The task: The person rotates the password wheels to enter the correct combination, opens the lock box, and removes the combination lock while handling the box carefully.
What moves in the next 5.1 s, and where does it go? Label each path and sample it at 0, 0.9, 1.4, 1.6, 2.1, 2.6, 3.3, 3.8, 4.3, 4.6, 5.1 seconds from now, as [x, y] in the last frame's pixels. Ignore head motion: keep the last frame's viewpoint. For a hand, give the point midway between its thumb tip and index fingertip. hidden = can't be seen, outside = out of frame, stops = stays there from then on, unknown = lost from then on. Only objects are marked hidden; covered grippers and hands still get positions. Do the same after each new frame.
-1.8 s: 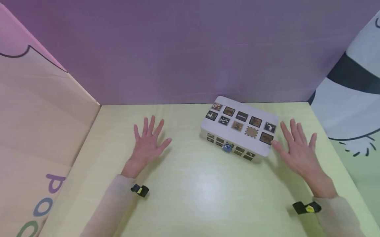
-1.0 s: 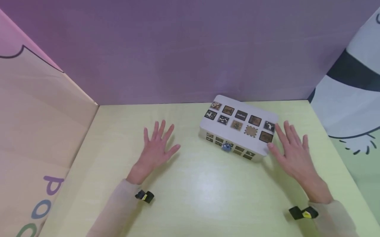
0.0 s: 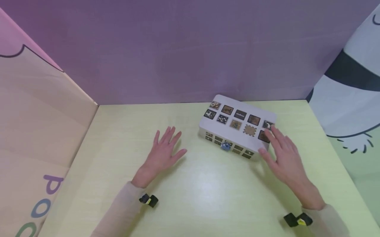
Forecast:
left hand: [184, 141] [189, 147] [194, 150] [195, 150] [199, 152] [203, 153] unknown
right hand: [263, 139] [251, 147] [245, 151] [243, 153] [237, 157] [232, 161] [231, 162] [231, 161] [231, 159] stops

